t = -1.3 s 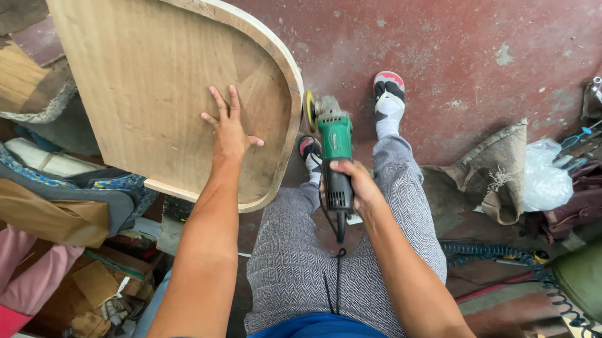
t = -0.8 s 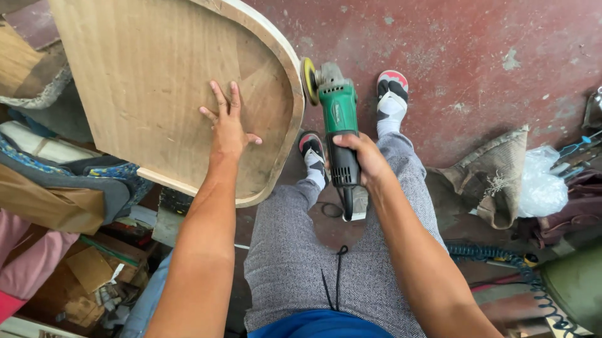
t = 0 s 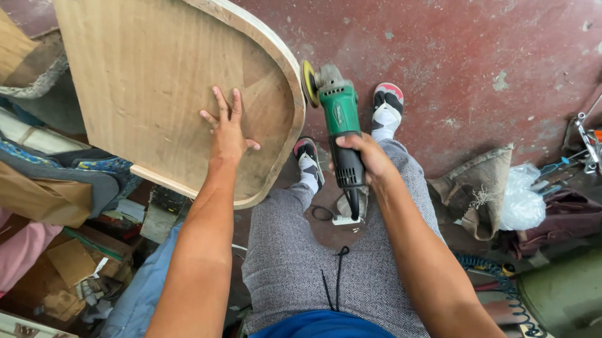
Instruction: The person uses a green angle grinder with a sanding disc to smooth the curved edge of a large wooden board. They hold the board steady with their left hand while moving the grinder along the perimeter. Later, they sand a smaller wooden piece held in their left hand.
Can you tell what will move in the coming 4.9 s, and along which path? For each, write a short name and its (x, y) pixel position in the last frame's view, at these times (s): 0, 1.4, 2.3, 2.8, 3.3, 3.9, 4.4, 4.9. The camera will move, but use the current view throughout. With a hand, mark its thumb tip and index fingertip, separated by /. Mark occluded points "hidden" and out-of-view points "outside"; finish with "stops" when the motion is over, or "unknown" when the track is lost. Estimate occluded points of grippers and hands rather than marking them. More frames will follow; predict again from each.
green angle grinder: (341, 122) (335, 159) (397, 202) (374, 212) (344, 186) (337, 189) (344, 167) (351, 159)
large curved wooden board: (181, 94) (179, 90) (178, 114) (183, 107) (187, 109) (188, 98) stops
left hand: (255, 148)/(235, 91) (256, 148)/(234, 89) (269, 186)/(246, 148) (258, 195)/(261, 173) (270, 128)/(217, 81) (269, 136)/(217, 87) (270, 138)/(219, 88) (274, 142)/(222, 89)
right hand: (336, 143)/(335, 141) (326, 176)/(326, 174) (379, 211)/(379, 210) (359, 221)/(360, 220) (339, 203)/(332, 203) (327, 205)/(328, 203) (333, 185)/(334, 182) (341, 181)/(341, 174)

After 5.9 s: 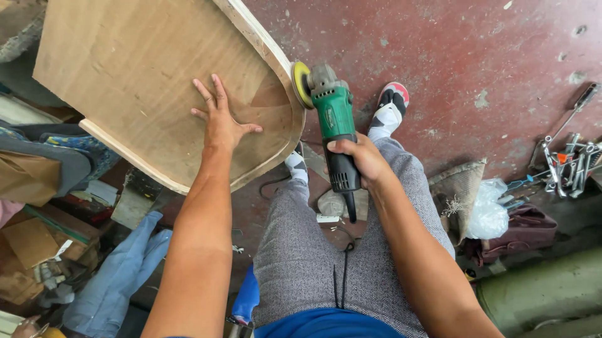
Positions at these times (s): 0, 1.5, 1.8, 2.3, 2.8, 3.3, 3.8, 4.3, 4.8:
green angle grinder: (335, 124) (329, 154) (331, 170) (343, 205) (314, 206) (302, 175) (302, 169) (304, 157) (303, 159)
large curved wooden board: (167, 77) (175, 79) (172, 80) (171, 93) (166, 86) (169, 78) (171, 74) (169, 69) (173, 73)
left hand: (261, 133)/(213, 77) (259, 131)/(209, 74) (258, 122)/(208, 70) (235, 193)/(236, 163) (249, 178)/(253, 148) (245, 133)/(231, 68) stops
right hand: (325, 149)/(328, 143) (320, 173)/(320, 168) (317, 185)/(319, 180) (334, 215)/(327, 212) (299, 217)/(301, 213) (288, 191)/(291, 187) (288, 184)/(289, 179) (288, 170)/(290, 165) (287, 175)/(288, 170)

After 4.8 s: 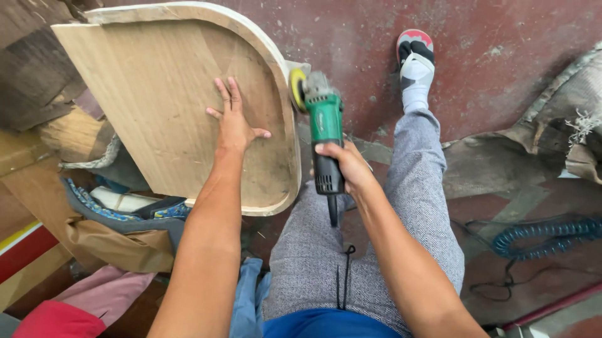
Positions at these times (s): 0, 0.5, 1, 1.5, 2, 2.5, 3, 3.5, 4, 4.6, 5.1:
green angle grinder: (325, 130) (327, 139) (327, 132) (322, 115) (324, 104) (329, 118) (325, 121) (327, 133) (328, 140) (326, 126) (328, 130)
right hand: (314, 152)/(317, 150) (314, 158)/(319, 158) (313, 152)/(317, 149) (310, 137)/(314, 135) (312, 127)/(319, 127) (318, 140)/(323, 139) (314, 144)/(320, 143) (316, 153)/(319, 152) (316, 160)/(320, 159) (315, 147)/(318, 146) (317, 152)/(321, 151)

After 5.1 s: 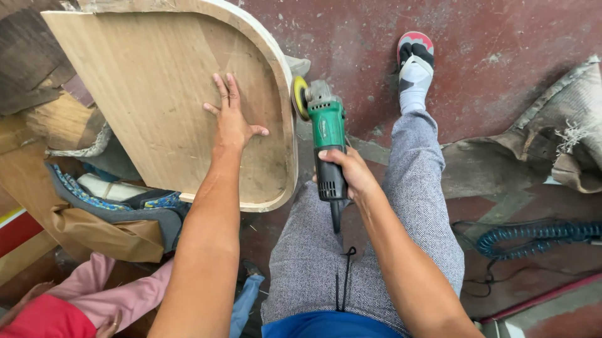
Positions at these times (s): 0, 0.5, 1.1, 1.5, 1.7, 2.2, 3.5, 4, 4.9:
green angle grinder: (327, 135) (322, 87) (430, 149) (428, 191) (403, 191) (353, 172) (321, 127) (320, 128) (316, 112)
large curved wooden board: (183, 100) (180, 99) (192, 131) (192, 139) (200, 128) (191, 121) (184, 97) stops
left hand: (268, 136)/(229, 76) (267, 137)/(232, 79) (265, 173)/(247, 150) (284, 219)/(260, 186) (280, 202)/(276, 180) (295, 194)/(285, 173) (267, 134)/(217, 82) (265, 133)/(217, 80) (265, 139)/(221, 82)
right hand: (316, 157)/(319, 154) (310, 113)/(318, 114) (399, 171)/(425, 166) (401, 203)/(422, 203) (382, 206)/(400, 206) (341, 192)/(350, 187) (313, 149)/(319, 147) (312, 151)/(318, 147) (301, 136)/(310, 135)

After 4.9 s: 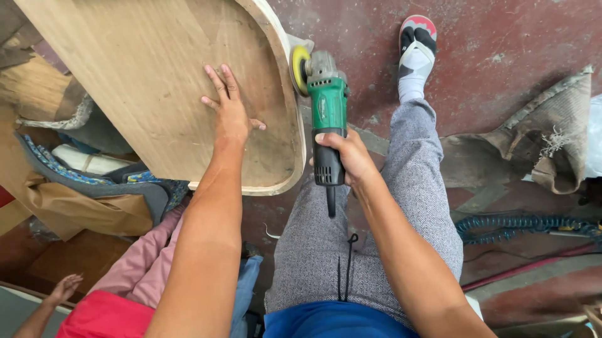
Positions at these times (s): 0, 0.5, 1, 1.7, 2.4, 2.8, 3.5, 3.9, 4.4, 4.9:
green angle grinder: (328, 115) (331, 125) (328, 103) (329, 105) (328, 149) (325, 129) (329, 126) (331, 130) (334, 141) (437, 179)
large curved wooden board: (179, 79) (181, 81) (179, 76) (181, 78) (186, 86) (187, 85) (184, 81) (183, 81) (180, 87) (168, 160)
left hand: (266, 130)/(223, 68) (266, 131)/(223, 68) (266, 131)/(224, 68) (265, 131)/(223, 69) (269, 120)/(216, 64) (265, 120)/(215, 65) (266, 131)/(223, 68) (266, 131)/(223, 67) (266, 130)/(224, 66) (262, 158)/(246, 141)
right hand: (313, 140)/(319, 136) (315, 148)/(322, 144) (313, 129)/(319, 126) (316, 131)/(319, 128) (320, 169)/(322, 167) (317, 151)/(319, 147) (315, 150)/(319, 145) (317, 153)/(322, 147) (320, 164)/(325, 159) (419, 198)/(444, 178)

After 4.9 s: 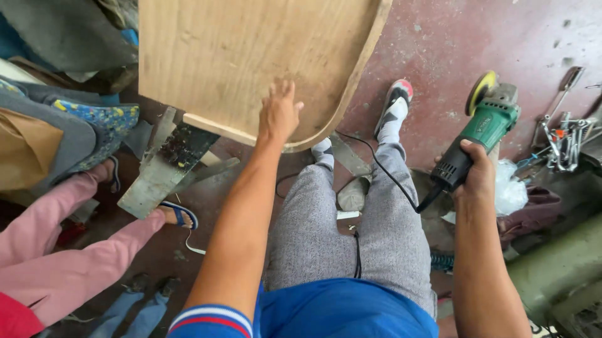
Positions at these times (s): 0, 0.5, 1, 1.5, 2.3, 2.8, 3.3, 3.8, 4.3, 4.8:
green angle grinder: (480, 133) (479, 154) (495, 175) (519, 199) (429, 183) (366, 149) (375, 114) (373, 123) (384, 108) (386, 99)
large curved wooden board: (256, 39) (245, 75) (245, 75) (245, 75) (260, 40) (269, 30) (275, 5) (276, 4) (283, 1) outside
left hand: (300, 105)/(291, 82) (351, 209)/(359, 203) (290, 236)/(294, 230) (262, 238)/(265, 235) (252, 160)/(253, 142) (298, 100)/(295, 31) (290, 102)/(280, 31) (288, 104)/(283, 33) (289, 103)/(288, 32) (290, 104)/(288, 34)
right hand: (464, 146)/(479, 137) (460, 164)/(457, 170) (475, 186)/(469, 188) (492, 205)/(482, 208) (411, 190)/(410, 195) (357, 161)/(350, 161) (367, 126)/(361, 127) (367, 133)/(361, 137) (375, 117)/(368, 120) (376, 112)/(369, 114)

